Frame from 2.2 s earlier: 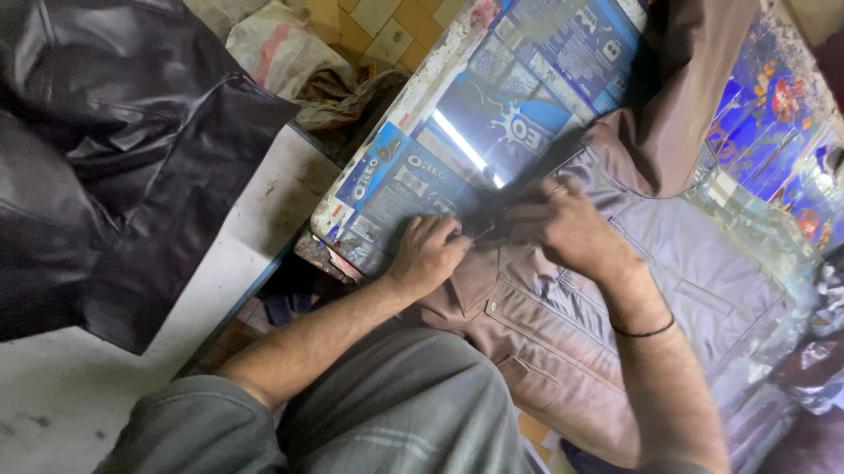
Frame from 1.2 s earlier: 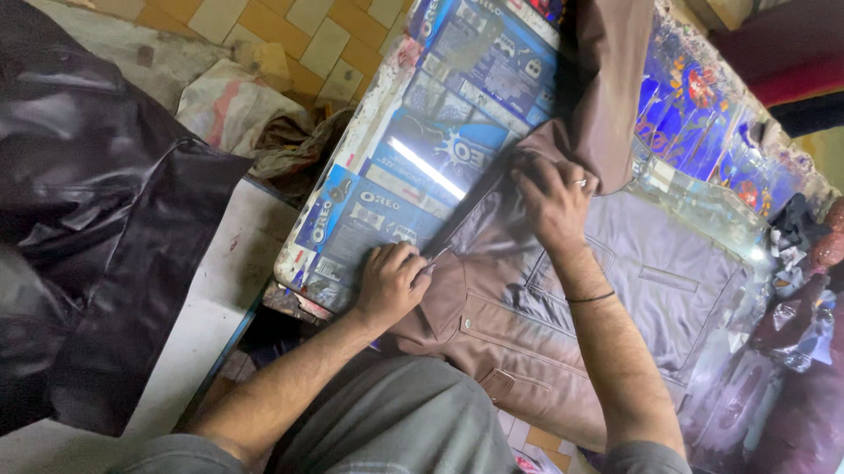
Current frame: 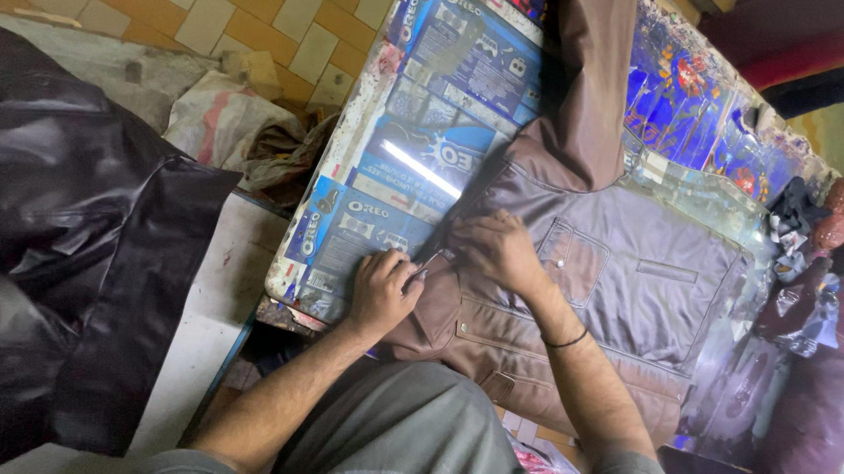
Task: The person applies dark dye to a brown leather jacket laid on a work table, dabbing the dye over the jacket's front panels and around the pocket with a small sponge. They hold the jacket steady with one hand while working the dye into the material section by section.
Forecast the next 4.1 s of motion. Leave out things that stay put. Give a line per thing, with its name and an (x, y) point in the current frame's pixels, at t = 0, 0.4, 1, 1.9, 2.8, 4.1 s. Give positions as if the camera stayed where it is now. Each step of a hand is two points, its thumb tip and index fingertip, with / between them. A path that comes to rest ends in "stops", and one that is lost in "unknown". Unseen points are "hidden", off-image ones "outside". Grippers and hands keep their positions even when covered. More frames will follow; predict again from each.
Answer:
small dark dye sponge: (462, 237) (527, 169) (571, 214) (461, 249) (469, 242) (531, 182)
brown leather jacket: (583, 270) (589, 273) (582, 284) (586, 294) (585, 294) (576, 290)
left hand: (419, 280)/(413, 269) (420, 277)/(413, 270) (422, 271)/(412, 236) (409, 266)/(408, 238) (403, 267)/(402, 240) (394, 262)/(391, 235)
right hand: (462, 247)/(455, 232) (513, 177)/(512, 161) (552, 232)/(566, 216) (476, 257)/(466, 234) (480, 252)/(464, 232) (526, 203)/(522, 180)

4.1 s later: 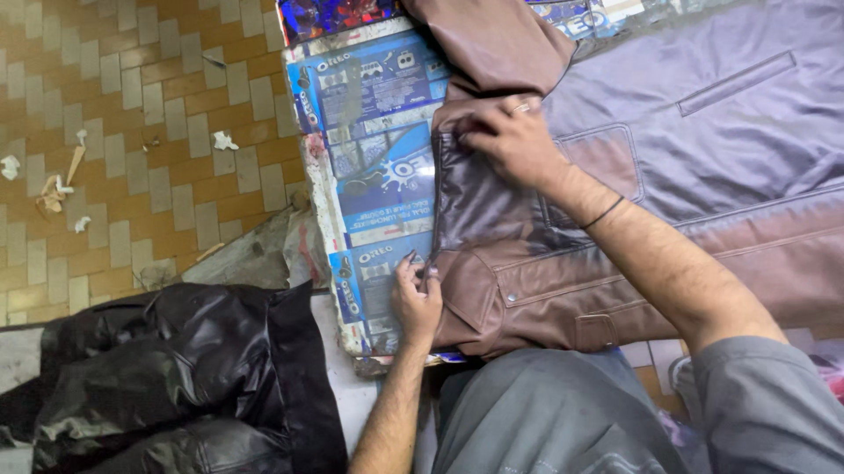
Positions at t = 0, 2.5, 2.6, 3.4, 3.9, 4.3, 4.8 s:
small dark dye sponge: (470, 130) outside outside (518, 233) (533, 182) (555, 222) (552, 238)
left hand: (432, 270)/(411, 253) (397, 280)/(396, 284) (400, 292)/(415, 294) (464, 291)/(441, 267) (459, 301)/(425, 268) (461, 301)/(420, 270) (470, 304)/(448, 276)
right hand: (483, 149)/(460, 136) outside outside (535, 243)/(527, 232) (522, 201)/(516, 191) (549, 230)/(547, 215) (539, 255)/(526, 247)

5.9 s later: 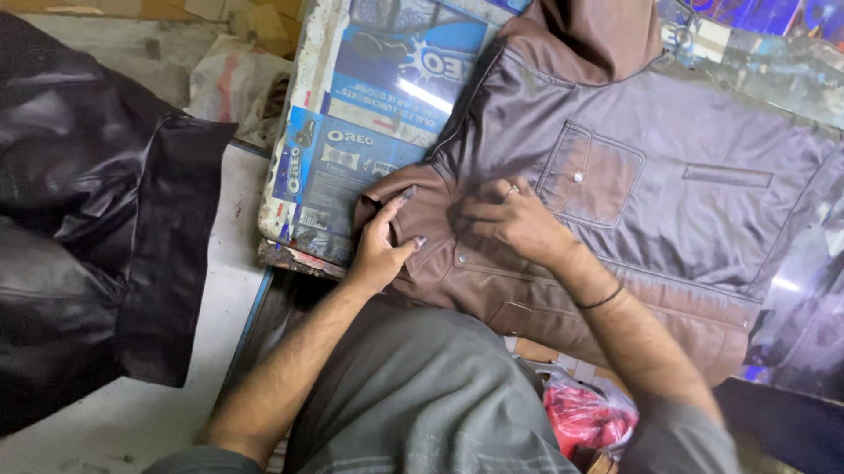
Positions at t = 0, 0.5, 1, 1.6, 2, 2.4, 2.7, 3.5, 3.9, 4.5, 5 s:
small dark dye sponge: (472, 213) (475, 209) (499, 209) (473, 214) (472, 231) (507, 224) (479, 209) (500, 227) (455, 163) (479, 228) (518, 136)
left hand: (422, 242)/(411, 193) (419, 240)/(405, 187) (435, 238)/(424, 201) (429, 227)/(415, 178) (431, 229)/(419, 179) (433, 222)/(415, 180) (424, 210)/(406, 171) (418, 224)/(394, 176) (412, 226)/(387, 180) (403, 231)/(379, 186) (401, 232)/(377, 189)
right hand: (491, 237)/(472, 228) (495, 229)/(466, 221) (509, 229)/(495, 206) (485, 234)/(466, 218) (476, 252)/(461, 235) (502, 227)/(499, 212) (487, 218)/(488, 205) (507, 247)/(491, 223) (452, 193)/(448, 173) (481, 243)/(474, 225) (499, 149)/(502, 134)

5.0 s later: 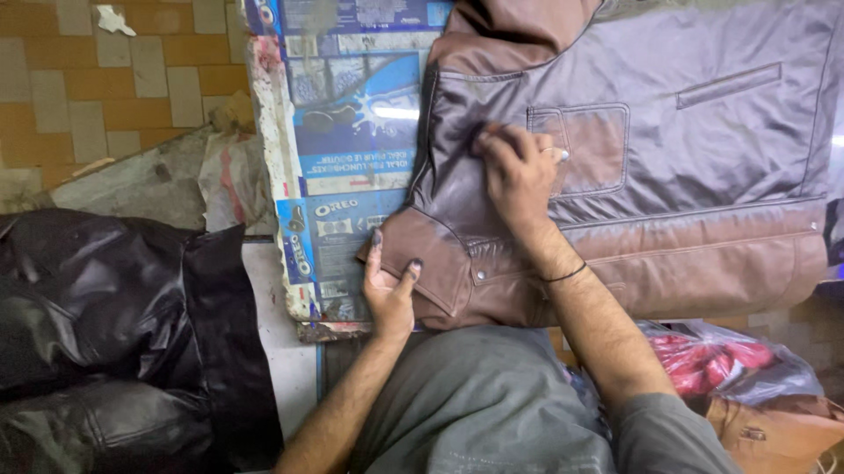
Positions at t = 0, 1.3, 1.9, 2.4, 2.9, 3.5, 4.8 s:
small dark dye sponge: (488, 140) (498, 82) (533, 139) (522, 164) (517, 127) (579, 175) (556, 158)
left hand: (418, 265)/(382, 233) (379, 243)/(372, 230) stops
right hand: (476, 158)/(472, 145) (491, 108)/(481, 93) (534, 166)/(516, 146) (540, 181)/(517, 170) (520, 148)/(506, 131) (568, 194)/(564, 181) (565, 178)/(552, 168)

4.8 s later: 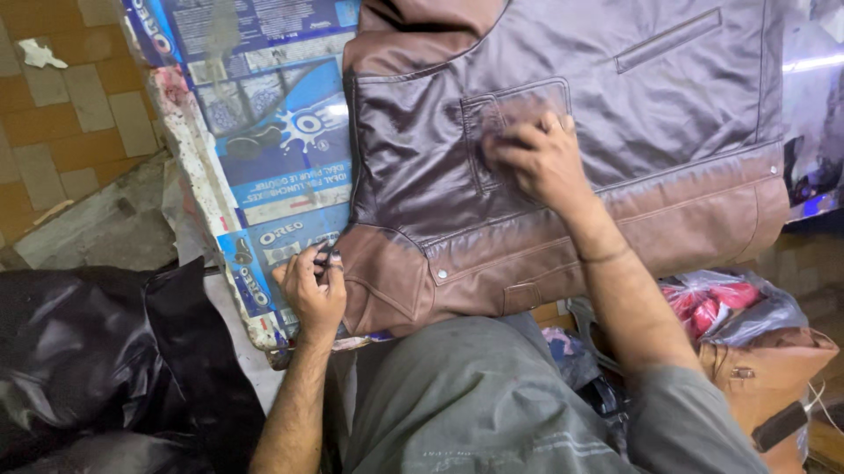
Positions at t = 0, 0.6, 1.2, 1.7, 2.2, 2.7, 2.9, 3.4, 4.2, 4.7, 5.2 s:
small dark dye sponge: (501, 142) (488, 91) (503, 112) (477, 109) (516, 171) (487, 131) (487, 125) (591, 216) (706, 194) (686, 118) (609, 2)
brown leather jacket: (561, 147) (558, 147) (559, 145) (557, 147) (557, 147) (552, 147) (547, 146) (519, 153) (534, 136) stops
left hand: (335, 256)/(322, 245) (335, 257)/(322, 247) (336, 255)/(322, 245) (336, 255)/(322, 245) (335, 254)/(321, 242) (332, 254)/(320, 240) (328, 254)/(316, 242) (325, 246)/(306, 232) (360, 230)/(331, 238) (356, 228)/(329, 237) (349, 232)/(323, 239)
right hand: (513, 161)/(498, 153) (491, 105)/(484, 88) (503, 123)/(495, 109) (488, 118)/(474, 106) (512, 185)/(501, 175) (492, 143)/(480, 133) (493, 139)/(481, 124) (598, 228)/(601, 210) (735, 192)/(710, 159) (682, 133)/(686, 107) (615, 14)/outside

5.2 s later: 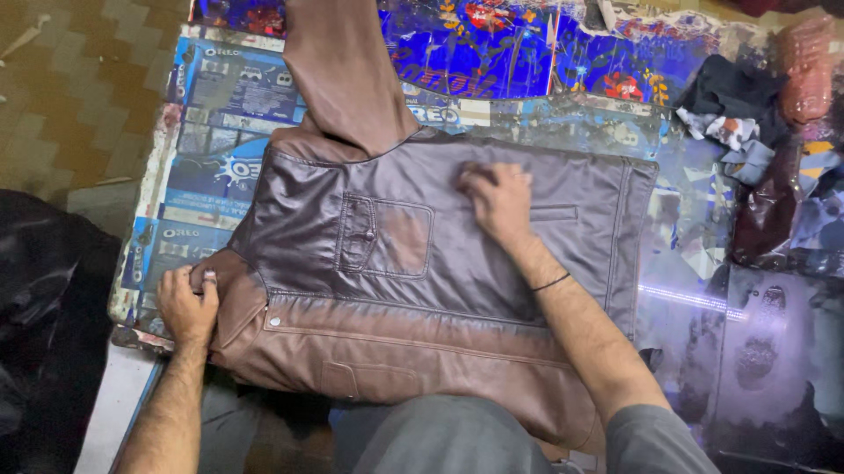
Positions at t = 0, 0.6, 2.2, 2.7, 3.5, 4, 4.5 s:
small dark dye sponge: (472, 178) (452, 192) (783, 359) (789, 334) (707, 371) (532, 363) (534, 371)
right hand: (479, 188)/(471, 172) (465, 204)/(449, 196) (769, 357)/(792, 348) (779, 325)/(779, 314) (706, 376)/(726, 362) (551, 373)/(549, 337) (555, 379)/(547, 344)

